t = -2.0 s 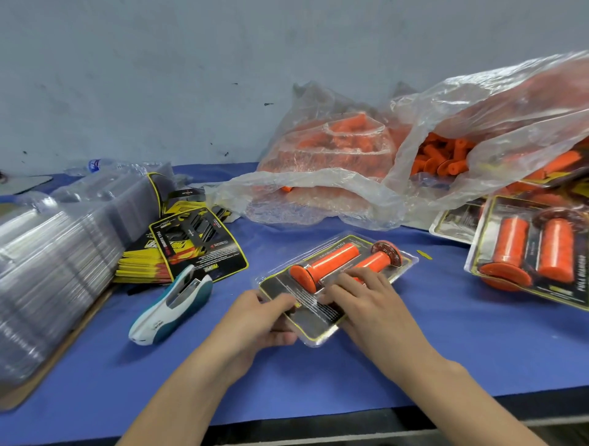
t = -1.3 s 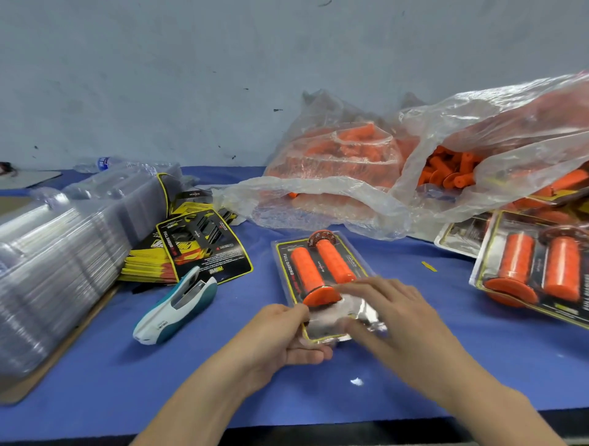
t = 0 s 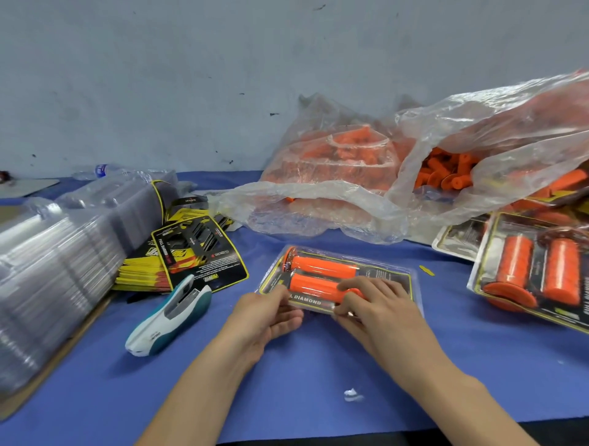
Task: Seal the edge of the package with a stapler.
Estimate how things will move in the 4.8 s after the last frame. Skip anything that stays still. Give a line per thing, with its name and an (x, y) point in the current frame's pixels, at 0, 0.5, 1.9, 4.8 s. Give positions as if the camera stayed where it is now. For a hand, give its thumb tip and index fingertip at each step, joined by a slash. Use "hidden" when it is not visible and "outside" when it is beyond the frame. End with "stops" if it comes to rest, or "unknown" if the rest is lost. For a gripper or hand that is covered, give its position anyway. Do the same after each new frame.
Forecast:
blister package of orange grips: (339, 285) (338, 287) (321, 282) (316, 283)
teal and white stapler: (169, 317) (169, 317) (169, 317) (286, 353)
left hand: (288, 296)/(297, 301) (266, 300)/(267, 299) (231, 273)/(233, 274) (314, 321)/(323, 332)
right hand: (338, 320)/(346, 318) (344, 336)/(355, 335) (369, 314)/(364, 315) (371, 327)/(359, 324)

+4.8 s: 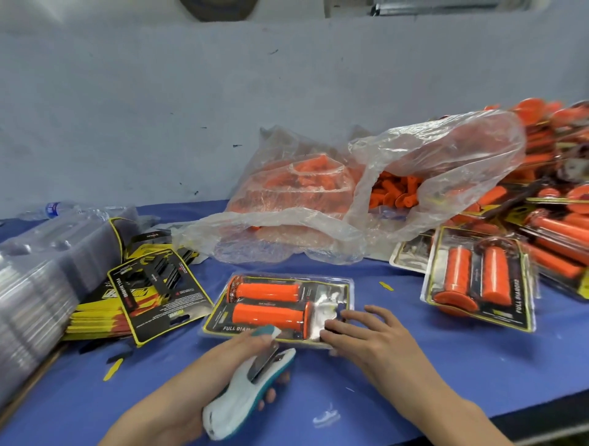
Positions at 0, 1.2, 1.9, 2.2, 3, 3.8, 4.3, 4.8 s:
blister package of orange grips: (281, 309) (280, 309) (280, 308) (281, 310) (281, 274) (279, 341) (272, 333) (279, 326)
teal and white stapler: (248, 384) (310, 362) (310, 373) (290, 375) (135, 360) stops
left hand: (278, 348)/(290, 358) (323, 316)/(342, 352) (325, 325)/(332, 361) (316, 329)/(321, 372) (270, 271)/(266, 266) (210, 262)/(234, 274) (195, 266)/(227, 270) (223, 270)/(234, 281)
right hand: (335, 347)/(325, 346) (334, 339)/(334, 350) (326, 361)/(319, 326) (330, 349)/(316, 310) (295, 247)/(310, 199) (305, 275)/(280, 302) (299, 307)/(291, 318) (308, 294)/(302, 314)

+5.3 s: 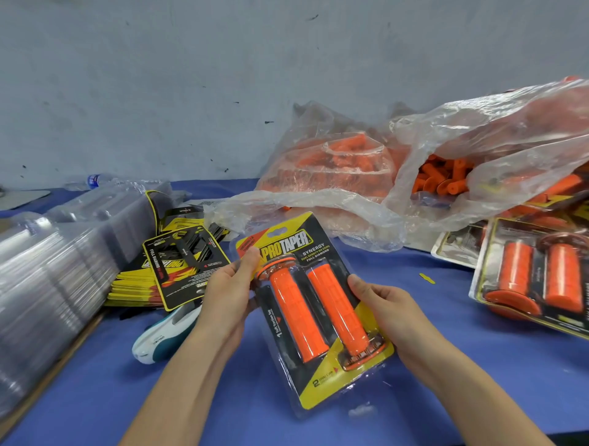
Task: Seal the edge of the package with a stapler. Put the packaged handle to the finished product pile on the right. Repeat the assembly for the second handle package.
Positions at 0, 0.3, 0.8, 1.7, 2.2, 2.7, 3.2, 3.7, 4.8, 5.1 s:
blister package of orange grips: (313, 308) (336, 270) (406, 245) hidden hidden hidden hidden hidden hidden hidden
clear plastic clamshell: hidden hidden hidden hidden hidden hidden outside hidden (321, 316) (318, 318)
left hand: (258, 247)/(272, 261) (284, 258)/(312, 273) (366, 256)/(380, 277) (506, 117)/(516, 126) (167, 166)/(173, 165) outside outside outside (231, 283)/(244, 265) (210, 296)/(230, 293)
right hand: (350, 274)/(336, 295) (377, 257)/(354, 276) (461, 232)/(421, 242) (540, 157)/(502, 166) (166, 234)/(157, 222) outside outside (28, 185)/(54, 137) (307, 266)/(299, 246) (320, 245)/(318, 245)

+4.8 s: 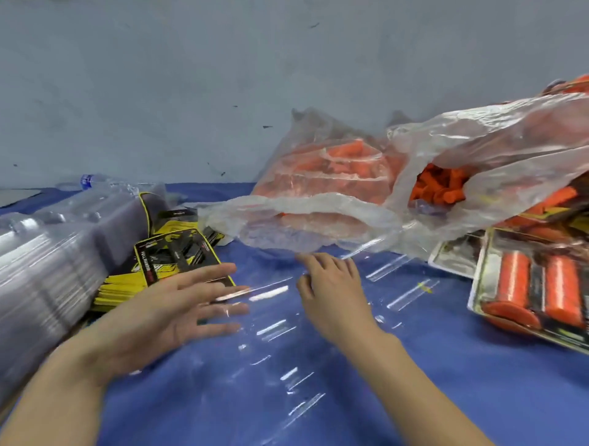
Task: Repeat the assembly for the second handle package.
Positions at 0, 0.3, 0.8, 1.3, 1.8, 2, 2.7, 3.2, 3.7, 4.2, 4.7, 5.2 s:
clear plastic clamshell: (318, 326) (312, 326) (349, 288) (384, 305) (368, 302) stops
black and yellow insert card: (182, 260) (182, 260) (182, 260) (182, 260) (182, 260) (188, 265) hidden hidden hidden (272, 232) (297, 245) (304, 237)
black and yellow insert card: hidden hidden hidden hidden hidden hidden (215, 192) (277, 244) (290, 250) (266, 228) (292, 240) (309, 231)
left hand: (225, 290)/(239, 272) (203, 303)/(224, 300) (193, 281)/(217, 283) (284, 278)/(292, 264) (210, 281)/(199, 268) (217, 292)/(203, 270) (118, 178)/(149, 187) (226, 237)/(233, 248) (233, 242)/(243, 251) (220, 240)/(223, 240) (249, 248)/(256, 253) (251, 241)/(247, 255)
right hand: (304, 274)/(296, 253) (317, 252)/(315, 253) (329, 204)/(341, 221) (323, 270)/(322, 256) (319, 277)/(315, 257) (315, 273)/(310, 253) (308, 225)/(305, 209) (337, 224)/(329, 228) (350, 230)/(340, 240) (328, 242)/(318, 229) (260, 279)/(266, 265) (259, 298)/(273, 288)

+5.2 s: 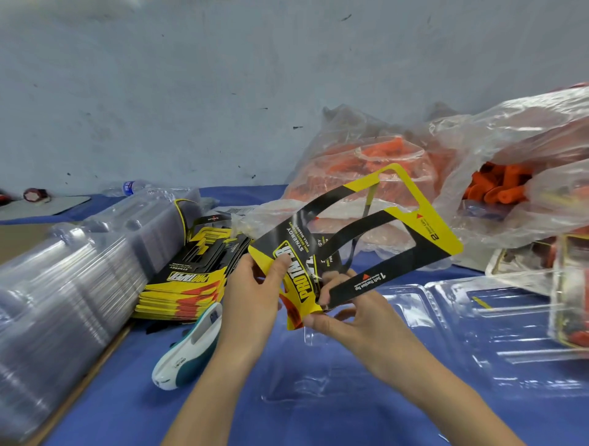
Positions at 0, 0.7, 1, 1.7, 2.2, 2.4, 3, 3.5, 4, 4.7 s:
black and yellow insert card: (345, 248) (366, 252) (368, 244) (353, 261) (382, 230) (373, 237) (369, 241) (400, 250) (395, 253) (347, 276)
black and yellow insert card: (350, 241) (347, 255) (359, 244) (324, 237) (255, 235) (220, 244) (162, 248) (194, 261) (192, 282) (192, 282)
left hand: (286, 252)/(282, 266) (308, 255)/(311, 267) (312, 255)/(312, 265) (268, 234)/(282, 241) (196, 219)/(216, 225) (153, 222)/(157, 227) (135, 248)/(144, 237) (159, 271)/(161, 265) (307, 288)/(315, 245) (267, 273)/(271, 289)
right hand: (297, 316)/(312, 305) (316, 294)/(330, 280) (319, 276)/(325, 278) (340, 283)/(331, 282) (416, 271)/(398, 252) (433, 273)/(411, 250) (401, 277)/(394, 243) (370, 272)/(373, 250) (362, 274)/(365, 249) (448, 232)/(408, 222)

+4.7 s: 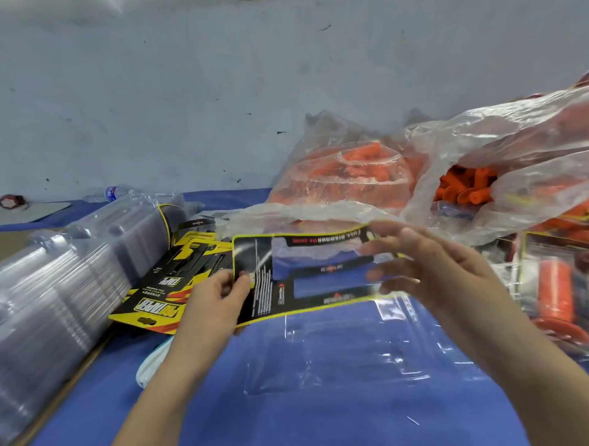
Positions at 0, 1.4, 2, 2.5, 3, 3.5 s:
clear plastic clamshell: (410, 336) (426, 336) (423, 328) (413, 331) (410, 330) (418, 331)
black and yellow insert card: (318, 273) (343, 345) (338, 335) (327, 333) (327, 334) (333, 332)
left hand: (248, 274)/(253, 289) (280, 323)/(275, 298) (282, 314)/(279, 297) (409, 380)/(411, 360) (405, 377)/(410, 359) (261, 315)/(265, 304)
right hand: (405, 232)/(372, 223) (396, 306)/(390, 297) (396, 303)/(387, 293) (402, 298)/(386, 291) (400, 297)/(389, 292) (398, 296)/(391, 295)

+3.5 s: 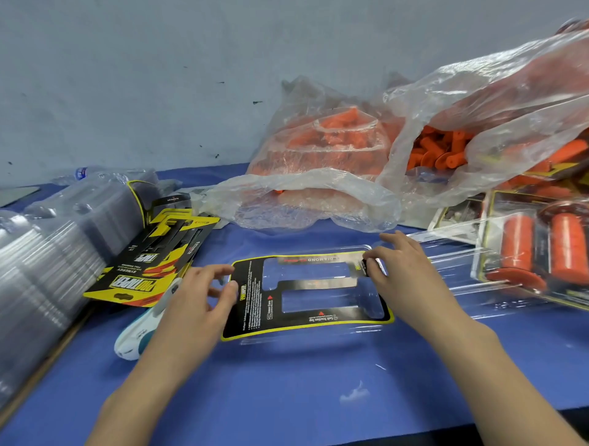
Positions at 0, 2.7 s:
clear plastic bag of orange grips: (315, 161) (333, 159)
left hand: (235, 282)/(238, 271) (297, 171)/(293, 177)
right hand: (370, 257)/(364, 257) (337, 186)/(333, 175)

